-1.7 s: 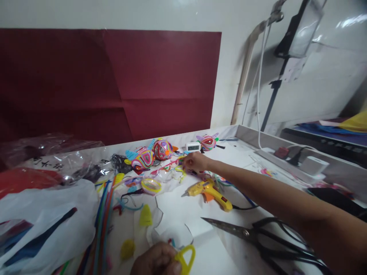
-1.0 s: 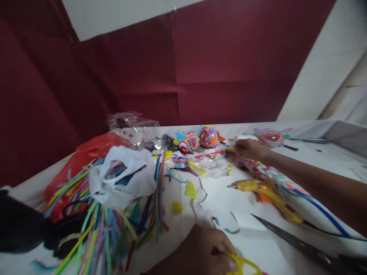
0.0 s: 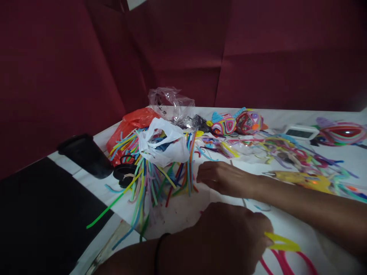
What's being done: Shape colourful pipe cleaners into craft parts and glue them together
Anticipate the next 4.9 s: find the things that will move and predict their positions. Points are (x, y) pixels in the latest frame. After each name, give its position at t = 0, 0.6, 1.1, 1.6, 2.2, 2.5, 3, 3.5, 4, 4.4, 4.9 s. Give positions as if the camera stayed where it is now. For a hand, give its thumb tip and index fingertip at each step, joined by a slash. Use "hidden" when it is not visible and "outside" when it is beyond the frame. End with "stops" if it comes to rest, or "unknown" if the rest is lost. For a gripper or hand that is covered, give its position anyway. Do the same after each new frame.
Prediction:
small yellow woven pipe cleaner loop: (281, 243) (224, 242) (208, 228) (201, 221) (238, 159) (316, 141) (301, 138) (260, 154) (280, 183) (284, 189) (286, 193)
long yellow pipe cleaner: (167, 177) (167, 177) (183, 178) (191, 127) (264, 118) (314, 111) outside outside (327, 189) (316, 192) (311, 192)
left hand: (268, 245)/(268, 244) (207, 244)/(210, 250) (196, 232)/(200, 233) (190, 220)/(194, 217) (228, 160)/(228, 158) (300, 140)/(295, 137) (292, 140)/(279, 137) (266, 157)/(253, 156) (285, 183)/(270, 177) (287, 189)/(277, 182) (296, 197)/(281, 187)
right hand: (203, 182)/(198, 190) (189, 190)/(190, 192) (199, 172)/(199, 174) (232, 121)/(239, 128) (329, 106)/(330, 112) outside outside outside (337, 194)/(318, 194) (325, 200)/(308, 201) (310, 201)/(298, 203)

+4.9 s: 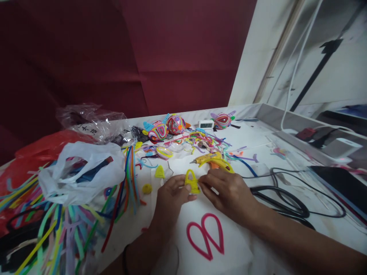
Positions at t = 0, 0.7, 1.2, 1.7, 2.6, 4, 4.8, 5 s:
small yellow woven pipe cleaner loop: (192, 183) (190, 183) (190, 185) (189, 184) (188, 184) (191, 186) (202, 197) (203, 199)
long yellow pipe cleaner: (198, 177) (196, 179) (196, 178) (195, 177) hidden (318, 255) (254, 259) (252, 258)
left hand: (195, 184)/(190, 178) (193, 184)/(187, 181) (193, 185)/(190, 182) (192, 185)/(190, 182) (191, 184)/(190, 185) (196, 187)/(192, 185) (204, 198)/(203, 198) (206, 200)/(206, 200)
right hand: (203, 183)/(200, 186) (203, 181)/(200, 186) (199, 183)/(198, 189) (203, 180)/(200, 184) (197, 183)/(196, 188) (264, 202)/(270, 212) (214, 203)/(220, 211) (212, 202)/(219, 208)

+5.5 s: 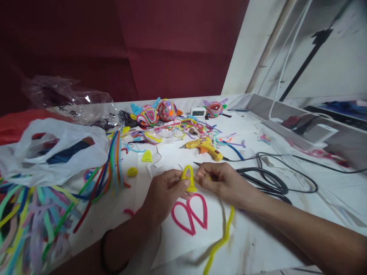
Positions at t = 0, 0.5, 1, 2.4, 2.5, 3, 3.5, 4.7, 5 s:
small yellow woven pipe cleaner loop: (189, 180) (189, 179) (188, 180) (187, 181) (187, 181) (187, 182) (187, 182) (191, 196) (193, 201)
long yellow pipe cleaner: (228, 231) (228, 229) (228, 227) (228, 227) (228, 227) (229, 226) (240, 227) (236, 220) (234, 219)
left hand: (192, 182)/(192, 181) (193, 182)/(192, 180) (192, 181)/(193, 181) (194, 180)/(194, 183) (194, 180)/(194, 183) (194, 180)/(194, 184) (193, 181)/(193, 185) (196, 194)/(194, 191) (197, 199)/(195, 193)
right hand: (196, 180)/(201, 185) (196, 180)/(200, 185) (195, 182)/(198, 187) (191, 182)/(194, 185) (191, 182)/(195, 185) (192, 182)/(194, 185) (194, 182)/(195, 185) (195, 193)/(197, 193) (196, 199)/(199, 195)

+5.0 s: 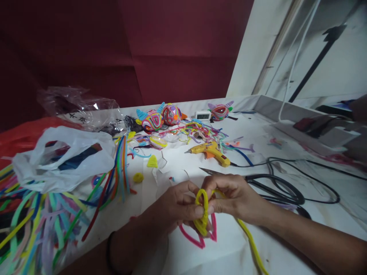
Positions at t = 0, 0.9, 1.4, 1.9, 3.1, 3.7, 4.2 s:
small yellow woven pipe cleaner loop: (201, 212) (198, 181) (182, 81) (195, 85) (179, 104) (181, 108) (184, 112)
long yellow pipe cleaner: (247, 234) (246, 214) hidden (231, 116) (147, 85) (151, 90) (160, 97)
left hand: (205, 210)/(203, 202) (207, 178)/(201, 175) (192, 86)/(184, 86) (203, 79)/(193, 79) (177, 103)/(177, 93) (176, 107)/(178, 99) (177, 111)/(173, 96)
right hand: (205, 210)/(207, 205) (209, 173)/(216, 180) unknown

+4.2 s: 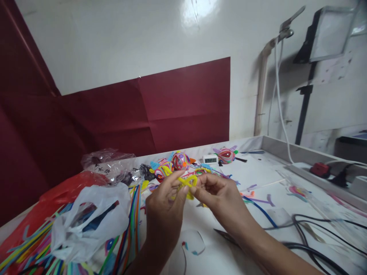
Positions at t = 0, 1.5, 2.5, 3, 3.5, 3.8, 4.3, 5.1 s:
small yellow woven pipe cleaner loop: (190, 187) (193, 186) (195, 182) (189, 195) (193, 186) (193, 186) (190, 186) (195, 187)
long yellow pipe cleaner: (172, 176) (171, 175) (175, 167) (154, 177) (155, 230) (165, 176) (155, 180) (153, 214)
left hand: (185, 186)/(181, 173) (185, 185)/(193, 179) (165, 167)/(165, 157) (157, 168)/(147, 153) (191, 192)/(191, 174) (184, 187)/(184, 180) (190, 183)/(191, 182) (190, 190)/(196, 185)
right hand: (190, 190)/(197, 194) (196, 189)/(199, 195) (201, 184)/(206, 188) (195, 197)/(198, 199) (196, 194)/(199, 195) (199, 188)/(203, 191) (193, 187)/(199, 191) (198, 189)/(192, 190)

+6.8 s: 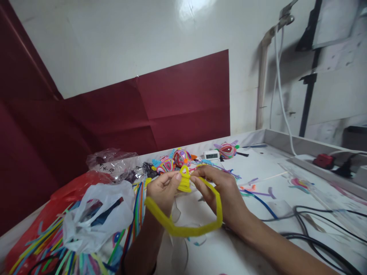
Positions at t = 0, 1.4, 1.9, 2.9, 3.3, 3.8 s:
small yellow woven pipe cleaner loop: (184, 180) (187, 181) (186, 183) (191, 173) stops
long yellow pipe cleaner: (198, 231) (229, 216) (230, 219) (242, 207) (238, 210) (237, 214)
left hand: (182, 174)/(182, 174) (185, 177)/(186, 178) (188, 177)/(187, 185) (196, 184)/(196, 191) (196, 183)/(196, 191) (195, 182)/(194, 187)
right hand: (194, 178)/(192, 182) (191, 181)/(195, 184) (191, 181)/(193, 185) (197, 170)/(198, 175) stops

